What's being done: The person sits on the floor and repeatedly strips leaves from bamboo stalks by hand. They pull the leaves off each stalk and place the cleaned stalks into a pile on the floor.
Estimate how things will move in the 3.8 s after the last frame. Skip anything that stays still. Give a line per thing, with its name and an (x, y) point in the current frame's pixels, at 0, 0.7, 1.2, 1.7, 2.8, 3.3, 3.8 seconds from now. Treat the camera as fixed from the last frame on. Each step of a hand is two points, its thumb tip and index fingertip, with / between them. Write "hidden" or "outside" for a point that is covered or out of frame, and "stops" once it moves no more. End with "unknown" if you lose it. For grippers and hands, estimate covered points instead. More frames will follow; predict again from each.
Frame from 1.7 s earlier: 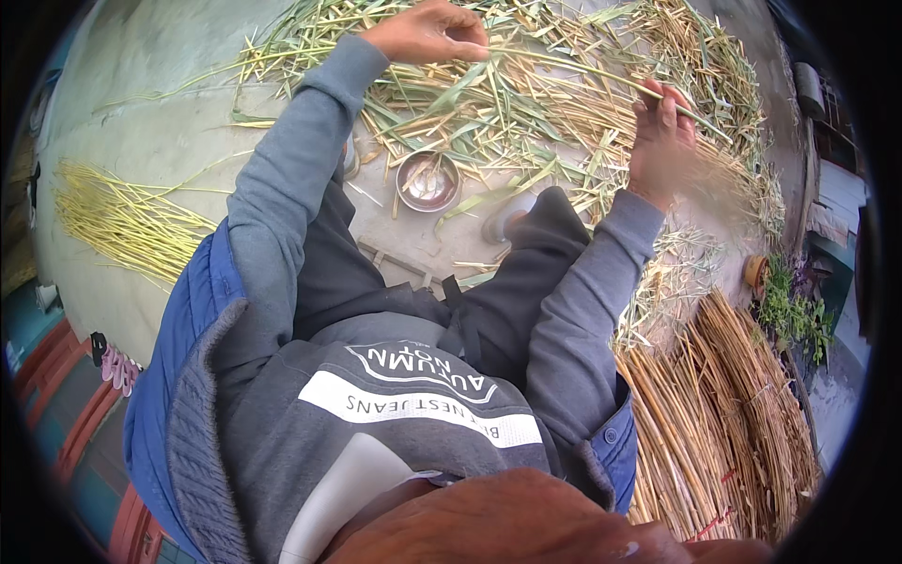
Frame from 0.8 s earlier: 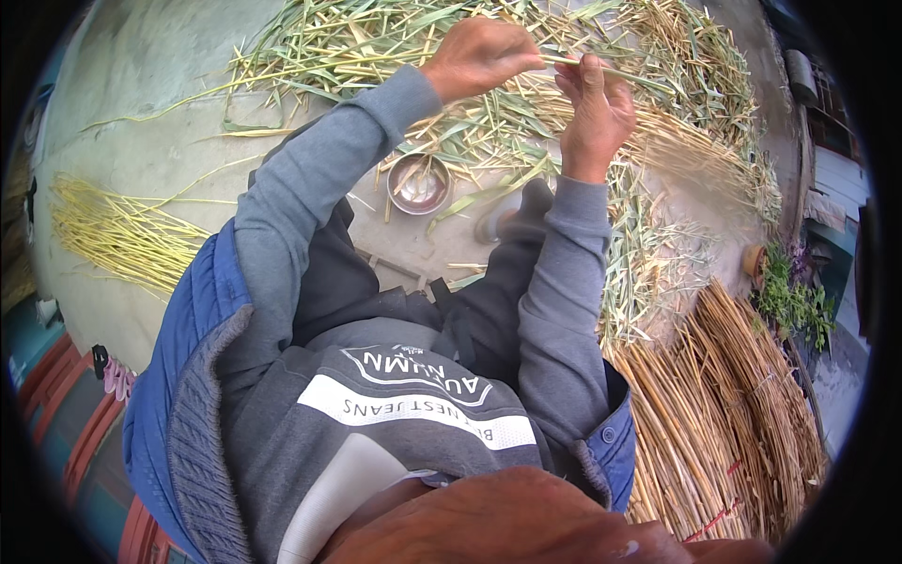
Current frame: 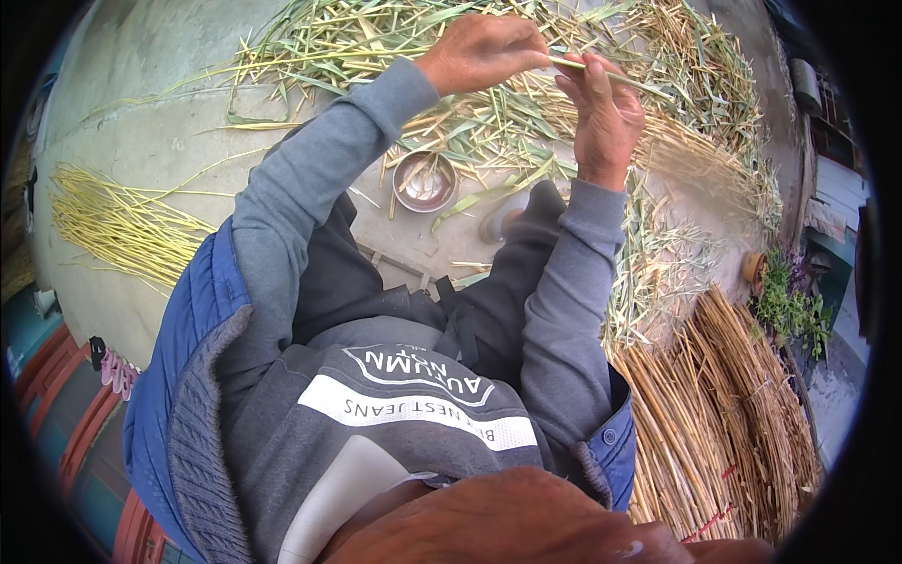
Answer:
long green bamboo stalk: (395, 54) (384, 50) (375, 35) (384, 13) (359, 21) (314, 69) (227, 98)
left hand: (543, 62)/(537, 52) (523, 62)/(514, 64) (516, 58)/(504, 54) (515, 56)/(502, 46) (487, 59)/(478, 44) (499, 94)/(487, 84) (215, 115)/(213, 111)
right hand: (596, 64)/(587, 56) (600, 82)/(596, 57) (600, 72)/(583, 69) (590, 79)/(565, 76) (607, 136)/(595, 141) (618, 151)/(621, 124) (765, 159)/(747, 139)

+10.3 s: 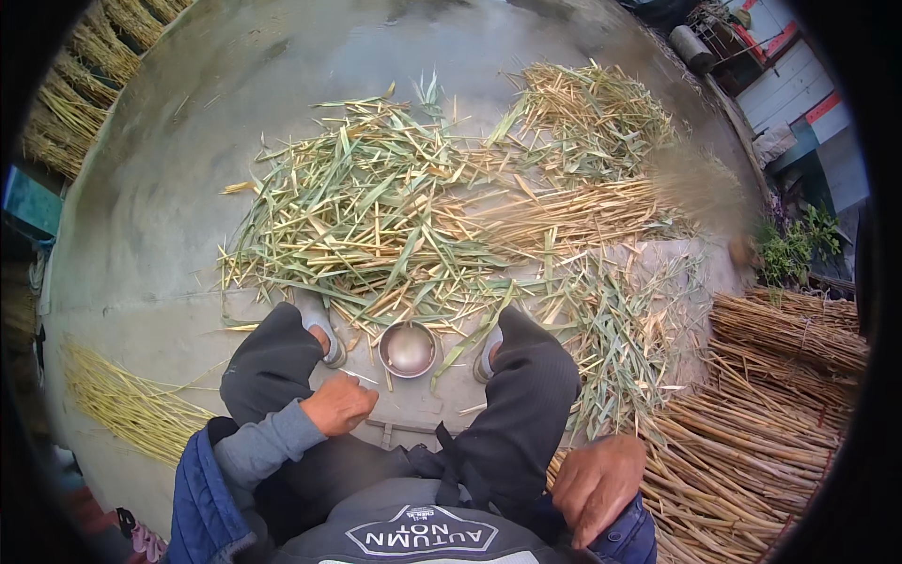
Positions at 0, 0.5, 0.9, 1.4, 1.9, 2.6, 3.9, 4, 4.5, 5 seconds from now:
long yellow-green bamboo stalk: hidden hidden hidden (501, 233) (530, 195) (490, 155) (449, 179) (433, 180) (414, 191) (418, 197)
left hand: (367, 413)/(365, 403) (413, 362)/(413, 356) (420, 366)/(418, 362) (407, 375)/(404, 367) (412, 336)/(415, 327) (394, 212)/(384, 182) (381, 208)/(374, 201) (354, 205)/(348, 201) (363, 219)/(357, 211) (364, 222)/(357, 211)
right hand: (598, 530)/(570, 541) (499, 223)/(498, 214) (490, 216)/(489, 216) (488, 222)/(494, 225) (525, 187)/(528, 192) (529, 149)/(534, 145) (424, 185)/(425, 183) (466, 167)/(465, 170) (450, 174)/(446, 171) (455, 182)/(450, 181)

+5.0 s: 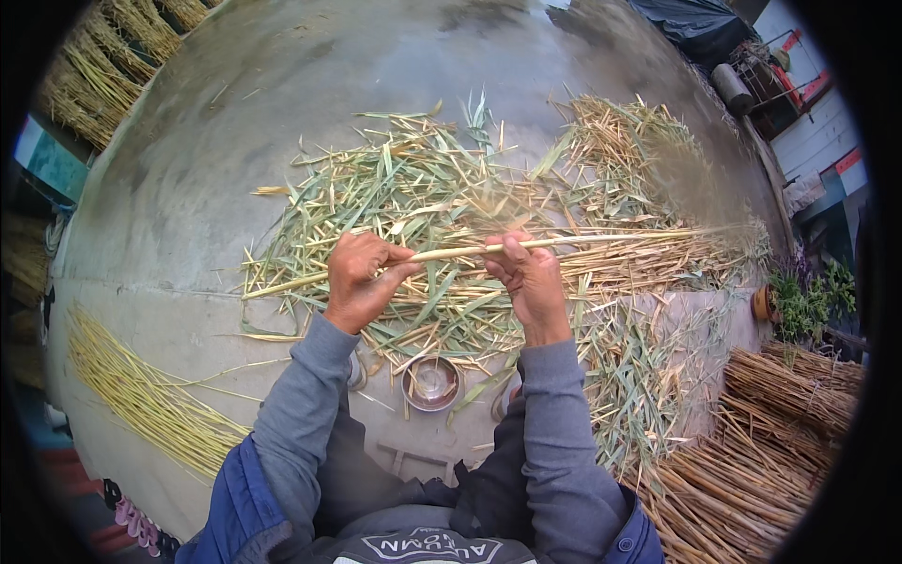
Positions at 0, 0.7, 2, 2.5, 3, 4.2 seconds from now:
long yellow-green bamboo stalk: (472, 251) (483, 247) (428, 254) (426, 257) (456, 253) (459, 239)
left hand: (413, 270)/(407, 259) (440, 269)/(429, 250) (440, 263)/(436, 249) (440, 267)/(430, 255) (428, 270)/(421, 252) (360, 243)/(353, 230)
right hand: (512, 239)/(506, 235) (494, 234)/(490, 241) (491, 232)/(482, 242) (488, 235)/(481, 237) (507, 238)/(502, 238) (554, 230)/(548, 232)

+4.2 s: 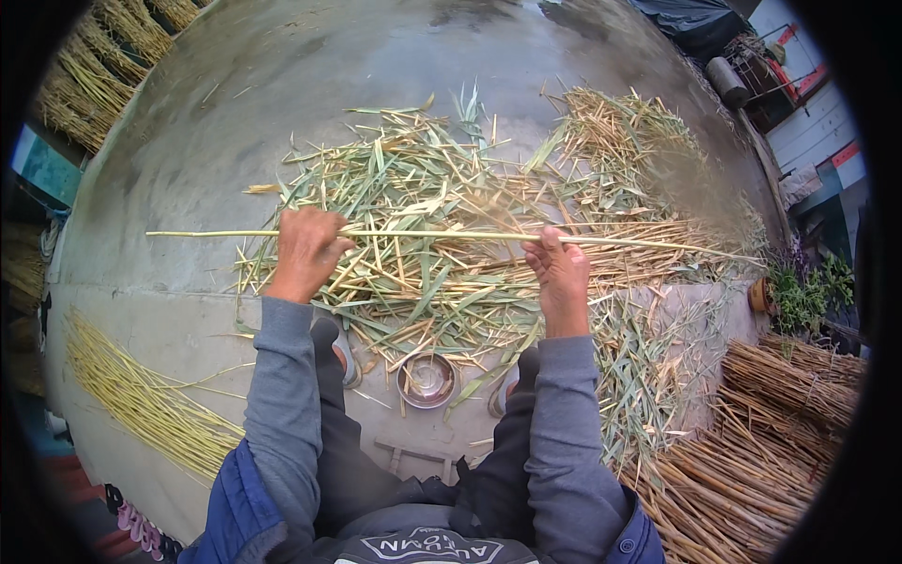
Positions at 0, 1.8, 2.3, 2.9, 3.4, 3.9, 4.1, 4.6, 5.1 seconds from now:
long yellow-green bamboo stalk: (451, 234) (466, 259) (462, 263) (471, 258) (461, 235) (449, 238) (450, 248) (447, 257) (439, 267)
left hand: (351, 240)/(343, 228) (424, 234)/(421, 234) (339, 195)/(341, 198) (382, 223)/(371, 203) (379, 252)/(370, 243) (405, 260)/(396, 255) (403, 268)/(394, 262) (449, 269)/(444, 255) (438, 239)/(435, 241)
right hand: (548, 224)/(542, 227) (478, 258)/(474, 247) (514, 247)/(508, 244) (486, 248)/(482, 246) (546, 228)/(543, 225) (515, 238)/(517, 228) (510, 236)/(512, 234) (494, 241)/(491, 241) (461, 256)/(463, 253)

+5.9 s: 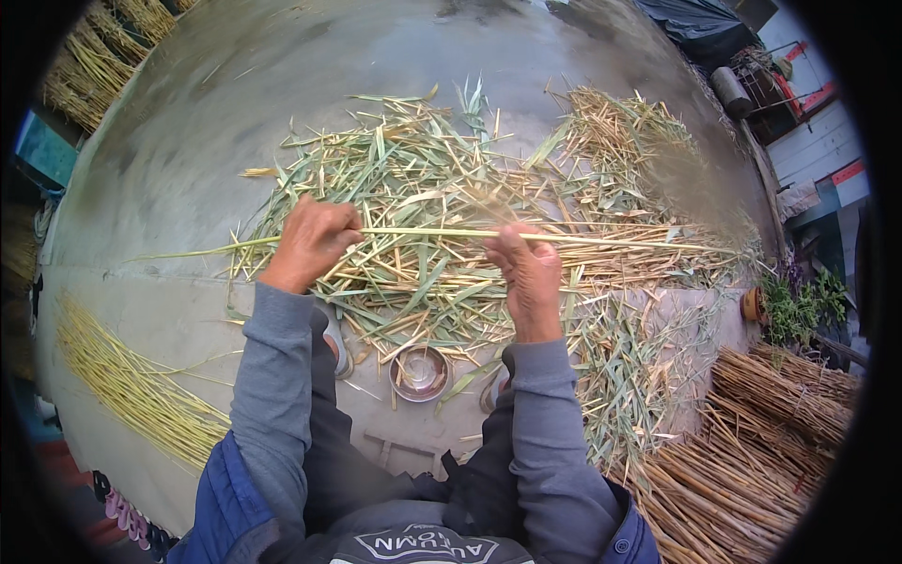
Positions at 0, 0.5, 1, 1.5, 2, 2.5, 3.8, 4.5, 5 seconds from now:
long yellow-green bamboo stalk: (430, 231) (427, 243) (371, 255) (388, 265) (397, 250) (422, 233) (411, 250) (420, 246) (428, 250)
left hand: (360, 241)/(353, 235) (402, 254)/(391, 248) (455, 258)/(444, 248) (451, 238)/(446, 236) (385, 225)/(372, 208) (350, 243)/(342, 237) (393, 265)/(386, 248) (386, 258)/(376, 253) (388, 262)/(377, 255)
right hand: (507, 231)/(508, 227) (517, 230)/(516, 230) (503, 236)/(502, 232) (470, 247)/(469, 244) (463, 241)/(462, 239) (527, 228)/(526, 227) (525, 232)/(519, 230) (590, 236)/(583, 236) (561, 246)/(567, 239)

